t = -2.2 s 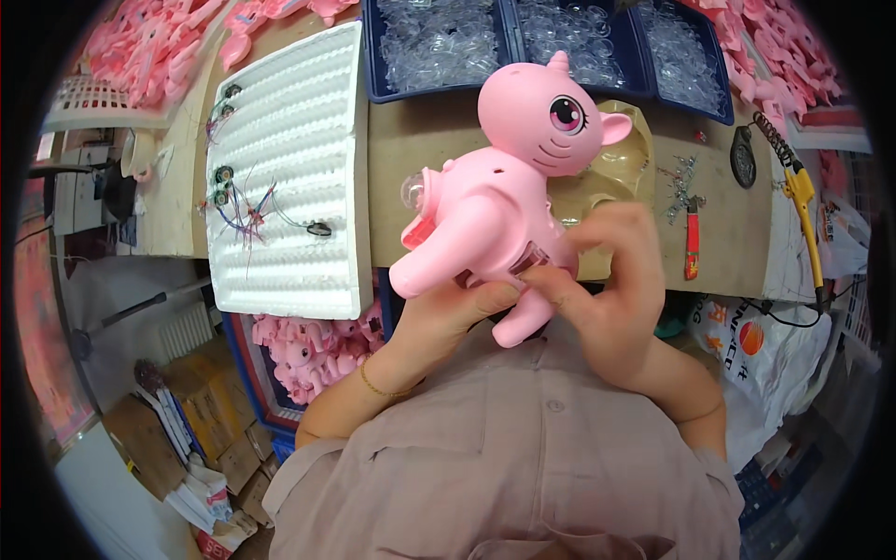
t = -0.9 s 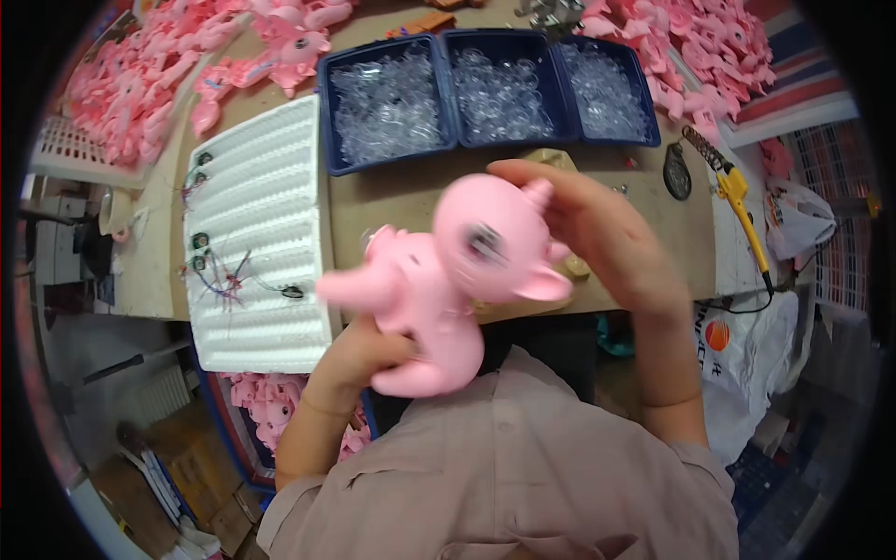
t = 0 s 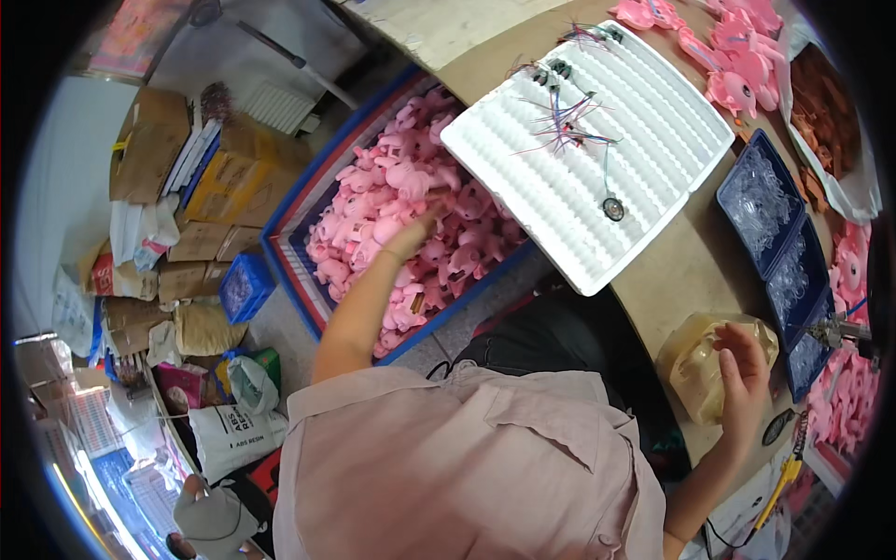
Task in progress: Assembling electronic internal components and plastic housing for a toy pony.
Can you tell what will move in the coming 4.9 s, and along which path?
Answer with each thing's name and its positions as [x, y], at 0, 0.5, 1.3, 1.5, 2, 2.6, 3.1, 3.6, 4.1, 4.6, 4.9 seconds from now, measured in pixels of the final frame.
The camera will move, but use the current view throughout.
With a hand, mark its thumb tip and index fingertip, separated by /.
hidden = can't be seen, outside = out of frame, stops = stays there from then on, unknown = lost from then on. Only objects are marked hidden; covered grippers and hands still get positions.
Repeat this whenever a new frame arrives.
pink pony shell half: hidden hidden hidden hidden hidden hidden [846, 156] [854, 172] [836, 194] [858, 211] [852, 221]
bunch of orange gearbox modules: hidden hidden [860, 177] [860, 177] [838, 146] [834, 153] [817, 152] [829, 179] [814, 177] [804, 171] [804, 171]
left hand: [436, 208]/[447, 207] [453, 198]/[452, 185] [754, 107]/[764, 89] [822, 199]/[815, 189] [825, 172]/[828, 162] [840, 124]/[834, 128] [816, 110]/[796, 81] [832, 147]/[812, 132] [828, 176]/[822, 168] unknown
right hand: [725, 358]/[732, 330] [747, 419]/[748, 413] [857, 369]/[866, 362] [845, 355]/[848, 350] [850, 345]/[851, 339] unknown

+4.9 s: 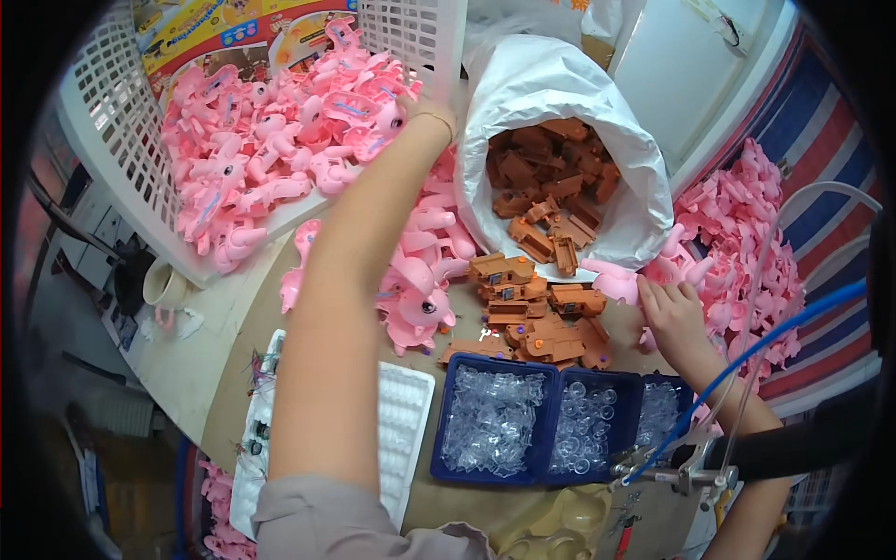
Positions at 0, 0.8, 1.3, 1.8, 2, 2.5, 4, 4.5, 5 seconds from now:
pink pony shell half: [617, 281] [685, 466] [550, 547] [560, 524] stops
orange gearbox module: hidden hidden hidden hidden hidden hidden [522, 272] outside outside
left hand: [437, 132]/[441, 124] [391, 487]/[380, 450] [396, 508]/[399, 494] outside outside/[431, 558] outside [557, 275]/[523, 254] outside outside/[526, 556]
right hand: [652, 311]/[644, 277] [688, 474]/[701, 458] [574, 539]/[574, 538] outside outside outside [531, 551]/[552, 528] outside/[543, 549] outside

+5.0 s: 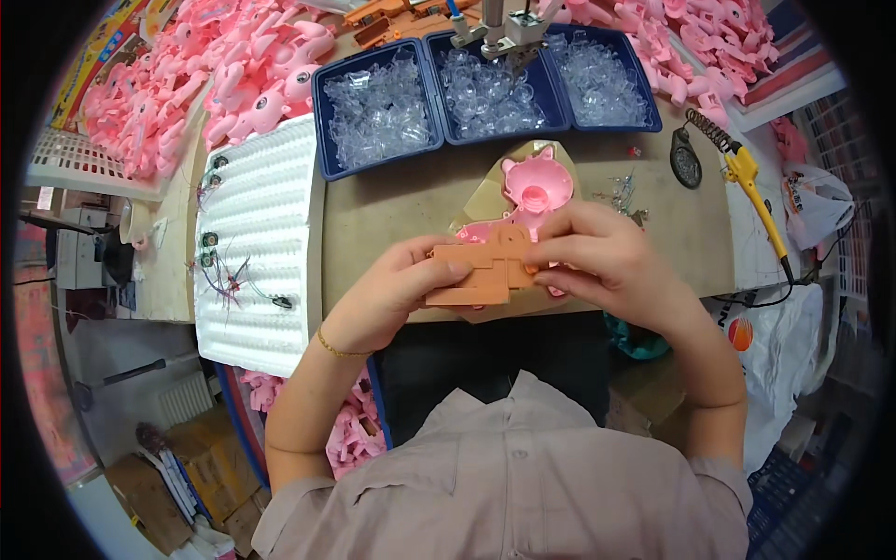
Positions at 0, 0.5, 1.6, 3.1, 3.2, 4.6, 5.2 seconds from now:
orange gearbox module: [483, 267] [502, 237] [538, 227] stops
wire harness with speaker and LEDs: [228, 286] [228, 286] [223, 260] [337, 251] [360, 252] [445, 247] [446, 249]
left hand: [460, 257]/[476, 251] [500, 268]/[488, 232] [225, 252]/[213, 246] [286, 271]/[287, 238] [318, 275]/[319, 244] [424, 252]/[428, 250] [419, 249]/[412, 232]
right hand: [547, 277]/[536, 248] [545, 253]/[553, 226] [621, 220]/[612, 186] [418, 345]/[402, 325] [433, 338]/[420, 320] [447, 256]/[448, 239] [465, 251]/[460, 235]

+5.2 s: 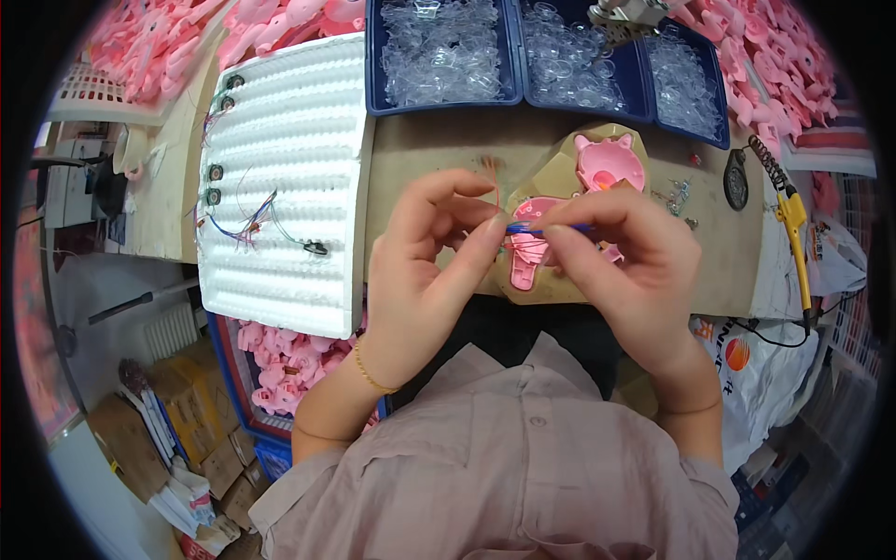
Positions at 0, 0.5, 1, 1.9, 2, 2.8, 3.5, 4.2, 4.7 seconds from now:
wire harness with speaker and LEDs: [514, 228] [516, 289] [519, 289] [538, 238] [540, 234] [495, 252] [418, 229] [526, 248] [533, 232]
yellow soldering gun: [792, 216] [792, 216] [792, 216] [792, 216] [792, 216] [792, 216] [792, 216] [812, 263] [736, 333]
left hand: [494, 227]/[484, 204] [487, 286]/[496, 271] [480, 280]/[481, 262] [514, 231]/[510, 212] [516, 228]/[514, 209] [472, 221]/[493, 209] [396, 231]/[398, 210] [536, 277]/[535, 268] [552, 269]/[548, 266]
right hand: [557, 247]/[556, 228] [542, 263]/[528, 241] [553, 267]/[535, 237] [549, 218]/[532, 203] [552, 214]/[534, 203] [582, 193]/[565, 185] [620, 259]/[616, 216] [813, 278]/[822, 257] [740, 371]/[767, 328]

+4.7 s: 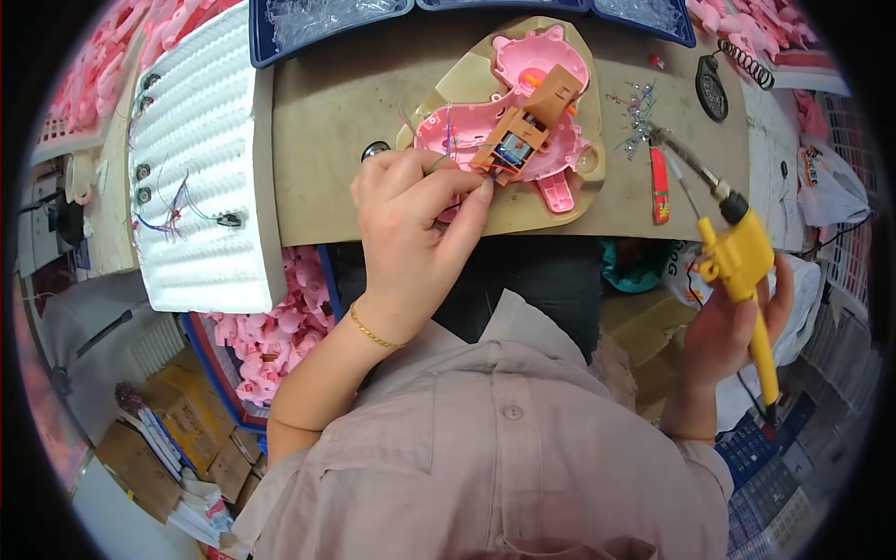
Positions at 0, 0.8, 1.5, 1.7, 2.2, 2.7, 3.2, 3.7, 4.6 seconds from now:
wire harness with speaker and LEDs: [448, 151] [453, 144] [455, 142] [458, 139] [458, 137] [461, 135] [465, 135] [462, 137] [464, 160]
yellow soldering gun: [739, 256] [609, 303] [605, 306] [602, 302] [628, 306] [735, 272] [650, 265] [624, 274] [726, 232]
left hand: [480, 193]/[474, 189] [480, 186]/[471, 186] [481, 187]/[469, 188] [483, 187]/[471, 188] [485, 187]/[469, 188] [475, 182]/[471, 170] [481, 180]/[474, 170] [483, 177]/[473, 171] [448, 169]/[464, 108]
right hand: [749, 306]/[775, 252] [596, 357]/[646, 325] [605, 347]/[599, 276] [596, 347]/[625, 299] [653, 348]/[621, 273] [706, 355]/[764, 285] [645, 371]/[692, 284] [627, 356]/[650, 267] [744, 288]/[759, 230]

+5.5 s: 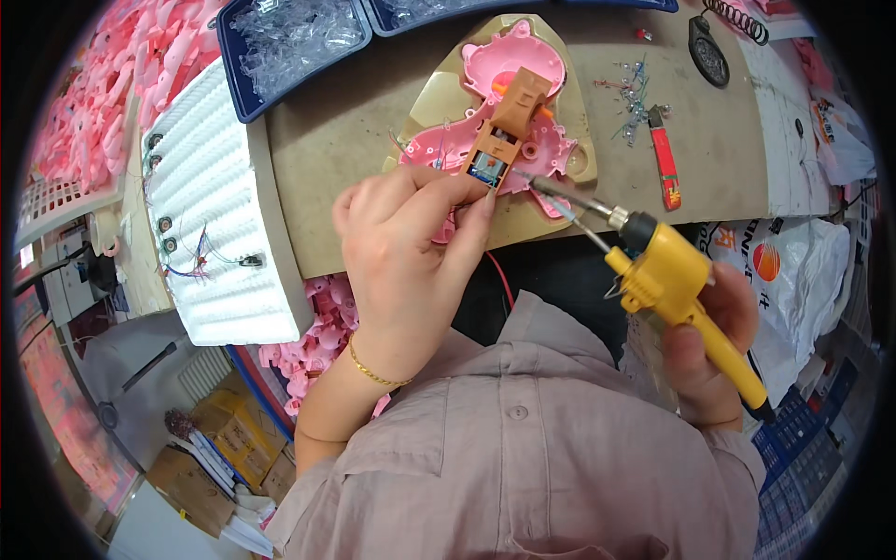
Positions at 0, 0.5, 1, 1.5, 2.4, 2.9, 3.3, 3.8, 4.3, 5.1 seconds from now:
orange gearbox module: [505, 130] [505, 130] [505, 130] [505, 130] [505, 130] [505, 130] [505, 130] [505, 130] [505, 130] [469, 156]
wire harness with speaker and LEDs: [455, 189] [458, 192] [450, 189] [431, 198] [425, 177] hidden hidden hidden hidden hidden
yellow soldering gun: [664, 274] [637, 281] [647, 289] [721, 223] [710, 207] [657, 250] [635, 259] [675, 245] [643, 259] [808, 89]
left hand: [479, 207]/[471, 199] [479, 214]/[471, 206] [477, 214]/[469, 206] [467, 261]/[494, 250] [464, 174]/[461, 161] [492, 170]/[473, 169] [495, 171]/[476, 174] [495, 168]/[475, 175] [490, 168]/[470, 169] [473, 174]/[459, 167]
right hand: [672, 353]/[710, 260] [645, 371]/[677, 294] [664, 330]/[631, 255] [727, 283]/[754, 218] [737, 268]/[749, 202] [657, 327]/[706, 243] [655, 317]/[652, 246] [663, 320]/[721, 251] [652, 355]/[691, 276] [819, 107]/[824, 92]

